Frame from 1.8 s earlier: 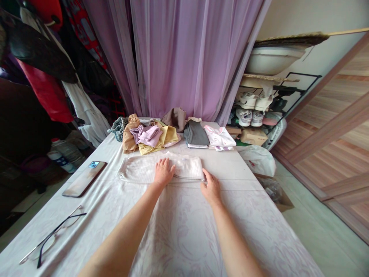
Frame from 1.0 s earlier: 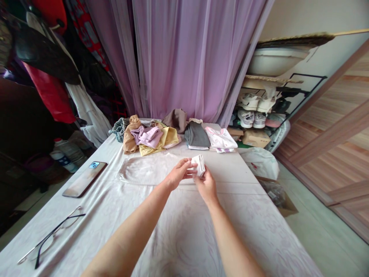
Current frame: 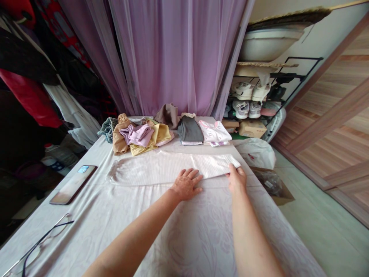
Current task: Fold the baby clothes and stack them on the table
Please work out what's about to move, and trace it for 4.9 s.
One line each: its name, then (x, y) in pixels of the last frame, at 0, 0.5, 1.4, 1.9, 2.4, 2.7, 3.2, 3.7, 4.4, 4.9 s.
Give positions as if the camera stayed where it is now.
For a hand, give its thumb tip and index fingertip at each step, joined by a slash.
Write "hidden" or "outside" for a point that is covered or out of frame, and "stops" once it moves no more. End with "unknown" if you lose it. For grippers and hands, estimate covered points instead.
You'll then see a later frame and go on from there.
off-white ribbed baby pants: (172, 168) (172, 167) (169, 167) (163, 167) (152, 167) (156, 168) stops
left hand: (202, 190)/(203, 177) (197, 172)/(198, 165) (200, 176)/(198, 163) (199, 183)/(201, 173) (170, 154)/(175, 155) (173, 159)/(167, 155) (164, 166)/(160, 157) (164, 167)/(159, 158) (176, 168)/(180, 162) (179, 174)/(177, 161)
right hand: (228, 163)/(229, 164) (228, 163)/(230, 163) (224, 159)/(224, 157) (204, 154)/(205, 152) (182, 159)/(182, 157) (200, 158)/(199, 158) (200, 170)/(199, 167) (190, 170)/(188, 163) (198, 158)/(196, 155) (185, 165)/(185, 157)

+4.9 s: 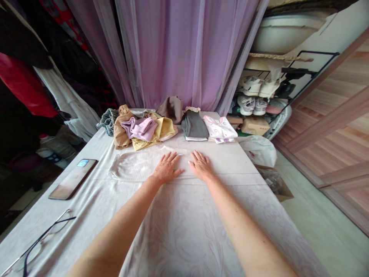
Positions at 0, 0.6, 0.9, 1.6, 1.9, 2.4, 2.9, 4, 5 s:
off-white ribbed baby pants: (159, 164) (157, 164) (160, 164) (157, 163) (148, 163) (145, 160) (138, 164) (169, 159) (177, 165)
left hand: (183, 170)/(181, 157) (173, 173)/(167, 157) (171, 174)/(165, 159) (171, 169)/(169, 161) (178, 154)/(181, 154) (142, 155)/(141, 154) (118, 165)/(116, 158) (151, 156)/(152, 155) (177, 165)/(174, 156)
right hand: (190, 162)/(189, 153) (193, 161)/(194, 153) (201, 163)/(202, 163) (194, 159)/(196, 162) (180, 160)/(181, 157) (177, 167)/(173, 165) (174, 172)/(170, 171) (193, 165)/(194, 154) (182, 164)/(182, 157)

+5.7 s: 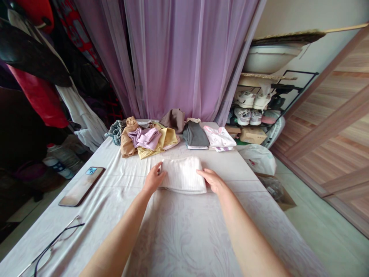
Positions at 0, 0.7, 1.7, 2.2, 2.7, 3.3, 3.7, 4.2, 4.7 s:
off-white ribbed baby pants: (183, 175) (193, 162) (201, 130) (200, 130) (199, 131) stops
left hand: (165, 172)/(163, 163) (150, 164)/(151, 160) (147, 163)/(149, 160) (147, 163)/(150, 160) (147, 163)/(150, 160) (147, 163)/(150, 160) (147, 163)/(150, 160) (147, 164)/(149, 160) (137, 164)/(142, 158)
right hand: (194, 172)/(196, 173) (200, 157)/(200, 151) (197, 133)/(202, 130) unknown

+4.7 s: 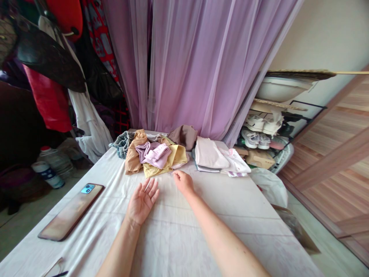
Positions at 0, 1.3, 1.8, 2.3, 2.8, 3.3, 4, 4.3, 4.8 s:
lilac baby pants: (154, 154) (158, 156) (173, 168) (174, 169) (204, 193) (210, 195) (196, 202) (196, 204) (201, 206)
left hand: (143, 184)/(149, 176) (141, 183)/(147, 176) (152, 186)/(157, 179) (151, 186)/(154, 180) (167, 188)/(166, 184) (180, 178)/(170, 169) (143, 202)/(137, 188) (143, 204)/(142, 194) (143, 198)/(139, 203)
right hand: (175, 175)/(171, 174) (177, 168)/(174, 158) (192, 195)/(191, 184) (199, 189)/(193, 186) (240, 212)/(232, 203) (250, 215)/(242, 203) (247, 219)/(236, 215) (246, 212)/(237, 208) (241, 188)/(237, 186)

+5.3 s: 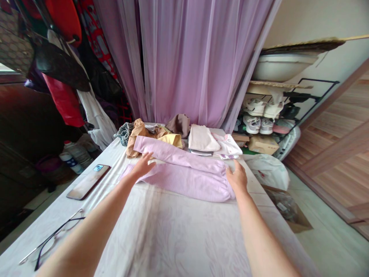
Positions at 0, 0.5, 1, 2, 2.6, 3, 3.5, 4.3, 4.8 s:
lilac baby pants: (186, 172) (186, 172) (191, 190) (192, 190) (189, 181) (187, 180) (189, 179) (181, 177) (182, 173)
left hand: (154, 161)/(153, 152) (150, 170)/(149, 172) (149, 186)/(149, 184) unknown
right hand: (228, 167)/(234, 160) (228, 186)/(233, 179) (233, 190)/(236, 187) (229, 171)/(229, 171) (228, 176)/(231, 172) (224, 185)/(231, 182) (234, 184)/(241, 180) (184, 161)/(185, 160) (191, 162)/(190, 157)

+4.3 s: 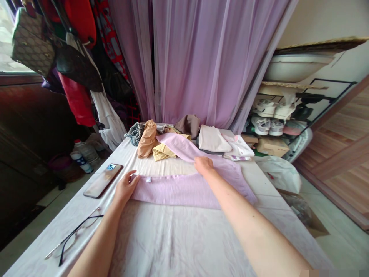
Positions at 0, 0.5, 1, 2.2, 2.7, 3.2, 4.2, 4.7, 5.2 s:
lilac baby pants: (193, 177) (193, 173) (196, 171) (198, 170) (197, 170) (194, 169) (195, 168) (199, 171) (199, 170)
left hand: (139, 175)/(136, 172) (139, 169)/(137, 166) (144, 167)/(144, 162) (181, 194)/(181, 182) (181, 194)/(181, 181) (181, 195)/(181, 181) (166, 173)/(162, 165) (191, 191)/(189, 179) (196, 184)/(195, 178)
right hand: (196, 161)/(196, 160) (202, 162)/(201, 157) (235, 182)/(238, 178) (206, 183)/(204, 180) (198, 158)/(199, 156) (201, 163)/(200, 156) (220, 187)/(219, 181) (243, 189)/(246, 187) (221, 188)/(219, 179)

